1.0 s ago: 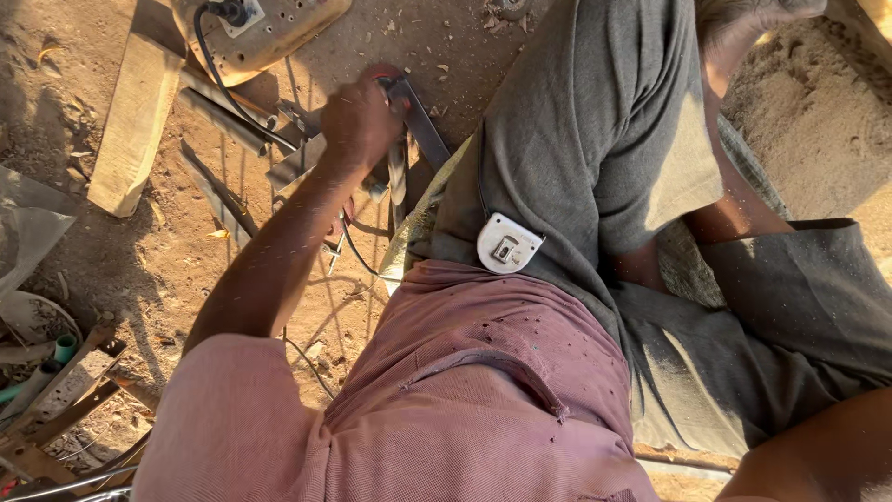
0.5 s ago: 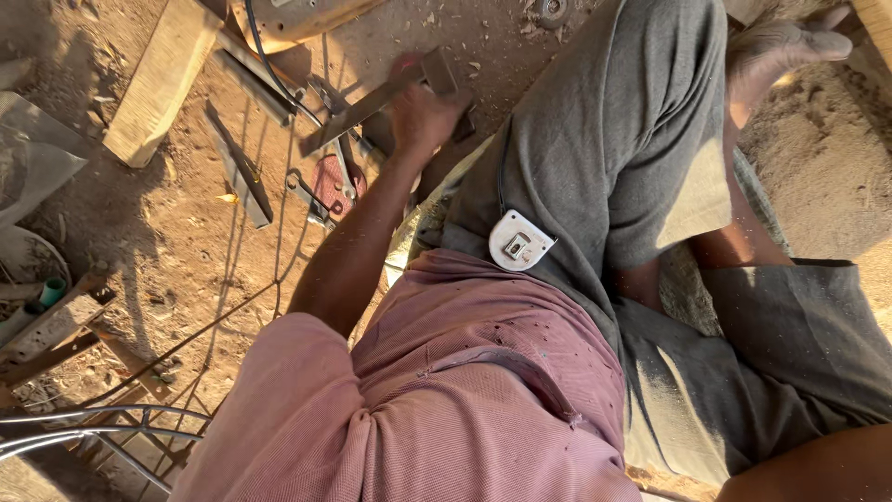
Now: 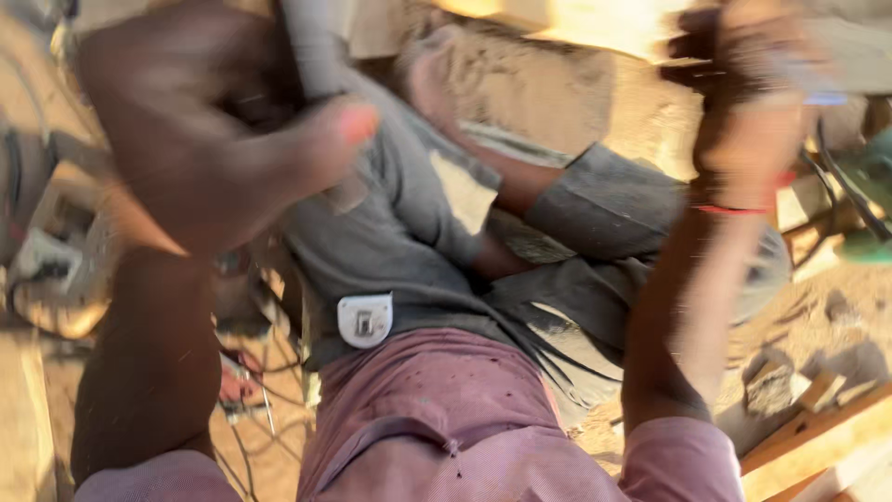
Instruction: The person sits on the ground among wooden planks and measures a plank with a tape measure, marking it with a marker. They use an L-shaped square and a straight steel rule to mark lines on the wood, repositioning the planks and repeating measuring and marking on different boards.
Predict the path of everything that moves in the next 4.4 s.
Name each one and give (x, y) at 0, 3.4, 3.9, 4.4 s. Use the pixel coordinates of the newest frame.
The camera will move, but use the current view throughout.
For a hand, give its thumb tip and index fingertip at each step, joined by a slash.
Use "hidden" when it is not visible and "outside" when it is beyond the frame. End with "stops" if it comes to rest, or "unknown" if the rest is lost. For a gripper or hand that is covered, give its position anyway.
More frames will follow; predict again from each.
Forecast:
L-shaped metal try square: (318, 63) hidden (619, 41) (654, 53)
blue and white marker pen: (808, 84) hidden (622, 119) (678, 141)
right hand: (768, 5)/(721, 15) (635, 18)/(640, 12) (610, 81)/(608, 86) (696, 89)/(662, 95)

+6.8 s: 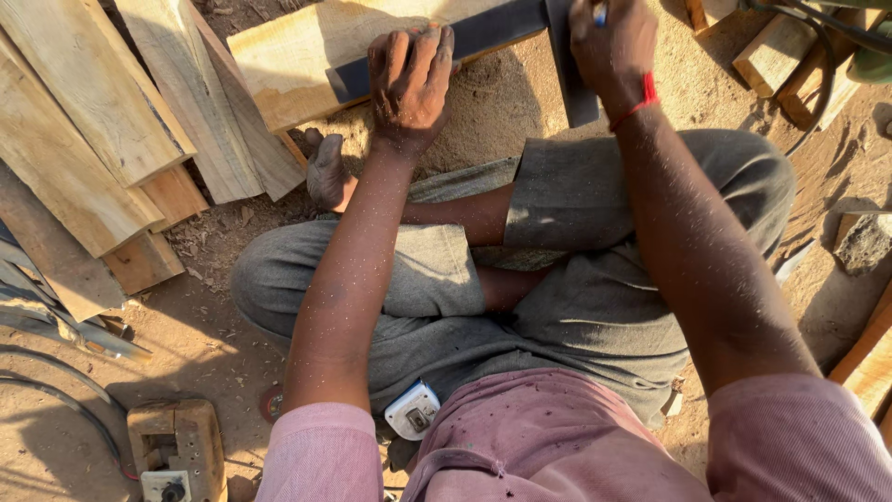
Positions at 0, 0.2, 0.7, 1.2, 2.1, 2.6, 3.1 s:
L-shaped metal try square: (499, 28) (503, 20) outside outside outside outside outside
blue and white marker pen: (599, 14) (607, 29) (593, 0) outside outside outside outside
left hand: (440, 53)/(449, 17) (445, 33)/(438, 0) outside outside outside unknown
right hand: outside/(577, 4) outside/(561, 22) outside outside outside outside outside

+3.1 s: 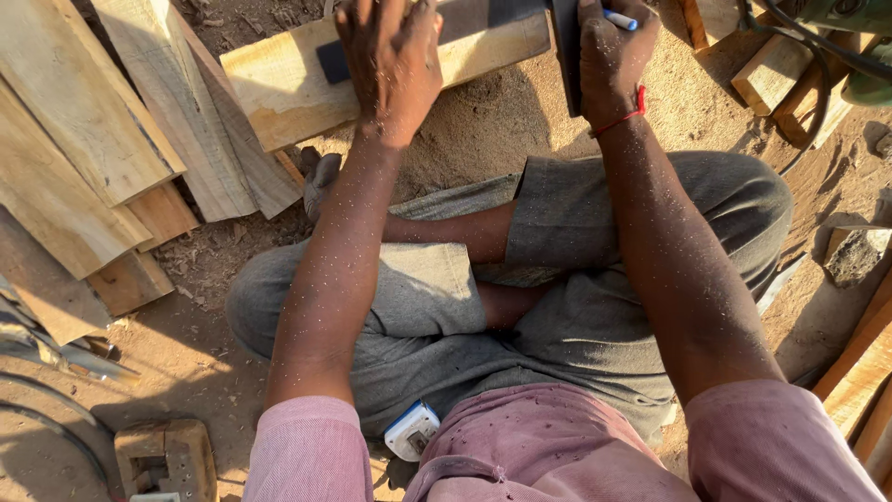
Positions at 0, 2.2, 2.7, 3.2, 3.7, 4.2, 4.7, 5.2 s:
L-shaped metal try square: (481, 14) (482, 34) (480, 34) (501, 26) (519, 64) (525, 34) (527, 30) (523, 19)
blue and white marker pen: (619, 20) hidden hidden hidden (588, 81) (590, 81) (591, 68) outside
left hand: (436, 11)/outside (462, 59)/(473, 29) (468, 62)/(471, 37) (466, 58)/(469, 27) (510, 37)/(484, 0) (544, 38)/outside (541, 39)/outside (546, 30)/outside

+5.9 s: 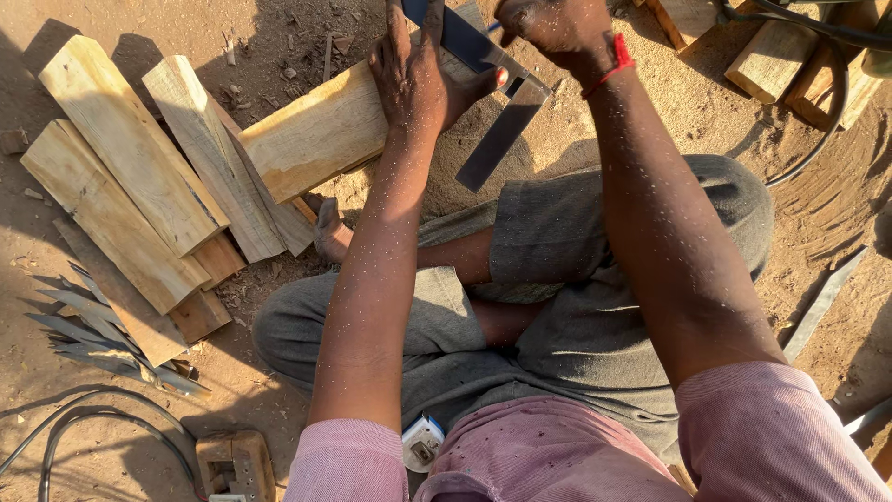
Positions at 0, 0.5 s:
blue and white marker pen: (498, 25) (527, 11)
right hand: (493, 15)/(494, 25) (500, 10)/(495, 6)

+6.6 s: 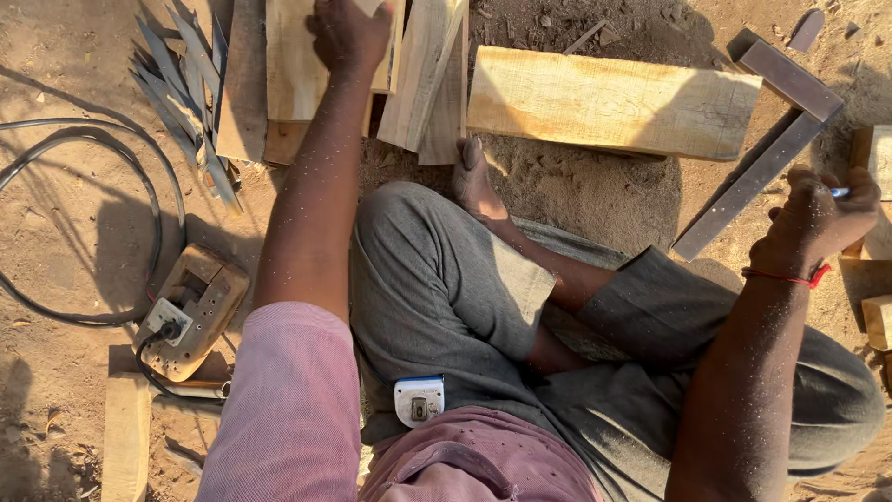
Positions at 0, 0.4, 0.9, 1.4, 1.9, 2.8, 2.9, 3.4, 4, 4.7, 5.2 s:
blue and white tape measure: (420, 400) (420, 400) (420, 400) (420, 400) (420, 400) (420, 400) (420, 400) (420, 400) (456, 334) (500, 255) (549, 261)
blue and white marker pen: (836, 192) (830, 193) (825, 187) (822, 188) (788, 166) (786, 172) (785, 170) (783, 176) (776, 168) (575, 270) (598, 271)
pale yellow wooden plank: (365, 35) (364, 23) (326, 12) (583, 27) (601, 94) (615, 100) (617, 99) (605, 98) (611, 113) stops
left hand: (394, 1)/outside (410, 61)/(337, 5) outside (485, 62)/(490, 22) (495, 150)/(499, 53) (485, 143)/(468, 39) (484, 141)/(475, 45) (466, 131)/(451, 84) (527, 221)/(538, 158) (507, 268)/(523, 209) (529, 268)/(540, 190)
right hand: (803, 179)/(840, 163) (790, 182)/(836, 162) (788, 171)/(833, 154) (793, 164)/(832, 154) (780, 138)/(778, 117) (765, 149)/(762, 129) (763, 147)/(761, 128) (778, 138)/(770, 119) (787, 141)/(802, 132) (555, 266)/(545, 234) (561, 273)/(563, 229)

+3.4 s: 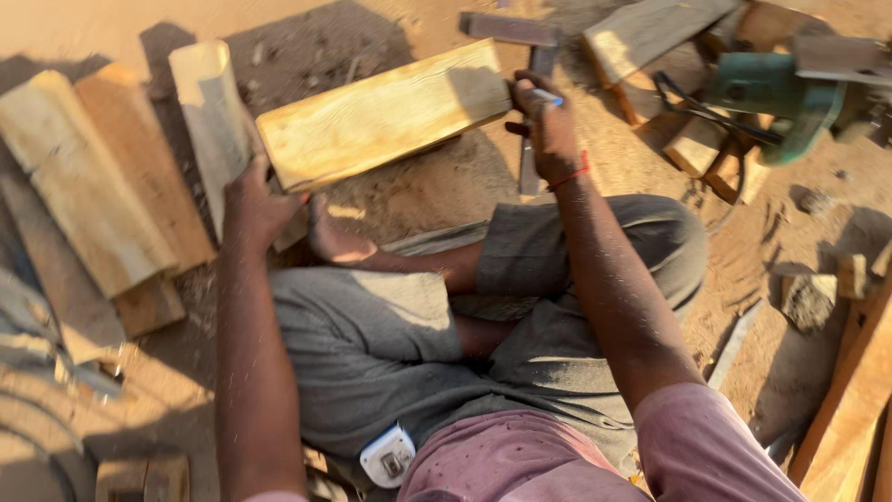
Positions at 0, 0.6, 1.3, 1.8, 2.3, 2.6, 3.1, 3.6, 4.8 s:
blue and white tape measure: (387, 456) (383, 374) (378, 282) (416, 262) (422, 273) (411, 262) (435, 252) (421, 250) (451, 227)
blue and white marker pen: (546, 98) (544, 93) (441, 256) (458, 246) (455, 252) (442, 251) (442, 247) (439, 198) (461, 183)
left hand: (303, 198)/(267, 168) (388, 241)/(356, 189) (397, 288)/(371, 235) (411, 277)/(381, 211) (355, 210)/(329, 192) (357, 212)/(343, 201) (339, 183)/(339, 179) (354, 31)/(341, 33) (399, 86)/(392, 65)
right hand: (521, 75)/(513, 64) (535, 72)/(543, 59) (418, 264)/(401, 243) (425, 267)/(413, 231) (428, 282)/(417, 241) (417, 272)/(409, 226) (427, 260)/(428, 235) (424, 213)/(418, 202) (430, 207)/(418, 192)

